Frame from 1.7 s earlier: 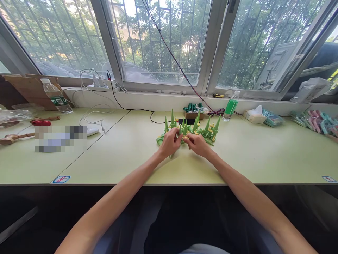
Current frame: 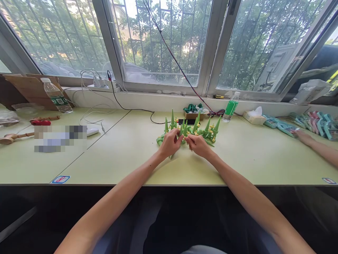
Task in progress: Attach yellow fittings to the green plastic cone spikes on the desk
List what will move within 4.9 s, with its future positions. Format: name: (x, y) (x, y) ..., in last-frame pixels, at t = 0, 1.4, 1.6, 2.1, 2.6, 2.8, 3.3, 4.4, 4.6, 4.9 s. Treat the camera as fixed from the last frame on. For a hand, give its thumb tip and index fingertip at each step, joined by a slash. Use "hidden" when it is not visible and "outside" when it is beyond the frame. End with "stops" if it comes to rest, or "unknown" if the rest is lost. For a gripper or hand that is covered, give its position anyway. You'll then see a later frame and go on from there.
left hand: (182, 136)/(180, 138) (184, 136)/(183, 135) (185, 136)/(184, 135) (185, 136)/(184, 136) (178, 128)/(177, 128) (175, 127)/(175, 127) (176, 132)/(174, 136) (175, 134)/(176, 132) (173, 133)/(174, 133) (181, 143)/(179, 144)
right hand: (186, 138)/(190, 145) (184, 141)/(186, 143) (183, 142)/(187, 143) (184, 141)/(188, 145) (185, 137)/(186, 140) (184, 141)/(182, 139) (181, 147)/(178, 140) (181, 147)/(178, 141) (181, 147)/(178, 141) (187, 140)/(185, 140)

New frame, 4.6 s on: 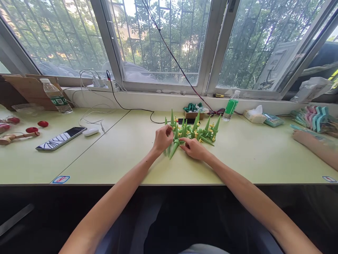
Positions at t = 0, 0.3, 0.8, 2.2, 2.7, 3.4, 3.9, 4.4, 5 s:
green plastic cone spike: (175, 147) (177, 147) (179, 147) (179, 147) (177, 143) (181, 144) (180, 142) (181, 145) (183, 145)
left hand: (173, 133)/(174, 132) (181, 142)/(179, 144) (181, 148)/(183, 143) (183, 142)/(183, 136) (179, 135)/(178, 130) (184, 138)/(180, 136) (182, 132)/(179, 136) (184, 133)/(178, 140) (186, 136)/(182, 139)
right hand: (181, 146)/(178, 141) (187, 139)/(185, 139) (189, 137)/(187, 137) (188, 152)/(188, 152) (182, 147)/(179, 145) (184, 141)/(184, 142) (186, 139)/(187, 140) (185, 140)/(186, 141) (187, 138)/(188, 139)

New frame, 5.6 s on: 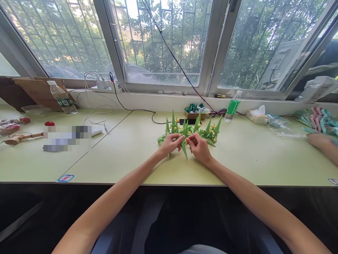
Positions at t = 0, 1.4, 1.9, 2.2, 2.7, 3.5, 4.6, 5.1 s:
green plastic cone spike: (184, 147) (182, 149) (181, 147) (182, 149) (182, 144) (183, 138) (184, 137) (184, 134)
left hand: (186, 137)/(183, 143) (187, 139)/(183, 145) (185, 135)/(181, 142) (187, 137)/(180, 144) (185, 134)/(181, 136) (181, 129)/(180, 149) (189, 143)/(182, 145) (186, 137)/(183, 136)

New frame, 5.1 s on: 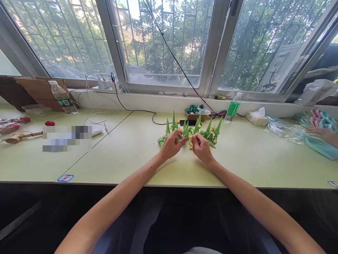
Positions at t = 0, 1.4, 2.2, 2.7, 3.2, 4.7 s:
green plastic cone spike: (184, 135) (185, 137) (186, 141) (185, 140) (185, 138) (188, 144)
left hand: (186, 139)/(183, 137) (188, 142)/(183, 142) (186, 135)/(183, 145) (187, 140)/(180, 147) (187, 143)/(187, 140) (189, 143)/(184, 141)

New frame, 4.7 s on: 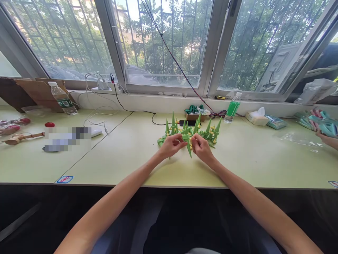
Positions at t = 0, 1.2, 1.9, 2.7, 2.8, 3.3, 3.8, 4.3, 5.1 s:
green plastic cone spike: (188, 145) (186, 136) stops
left hand: (189, 144)/(184, 142) (186, 137)/(184, 145) (184, 132)/(185, 146) (187, 139)/(183, 145) (188, 140)/(183, 145) (188, 142)/(186, 142) stops

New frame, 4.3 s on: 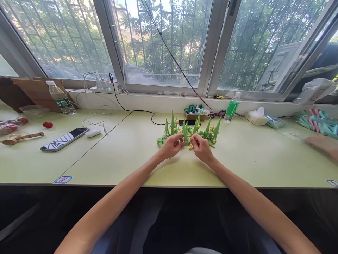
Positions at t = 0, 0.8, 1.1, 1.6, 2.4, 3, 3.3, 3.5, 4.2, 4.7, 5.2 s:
right hand: (190, 138)/(193, 144) (190, 138)/(192, 144) (189, 139)/(192, 145) (188, 138)/(194, 145) (187, 140)/(189, 141) (188, 139)/(193, 145) (189, 138)/(197, 146) (189, 138)/(194, 145) (187, 143)/(191, 147) stops

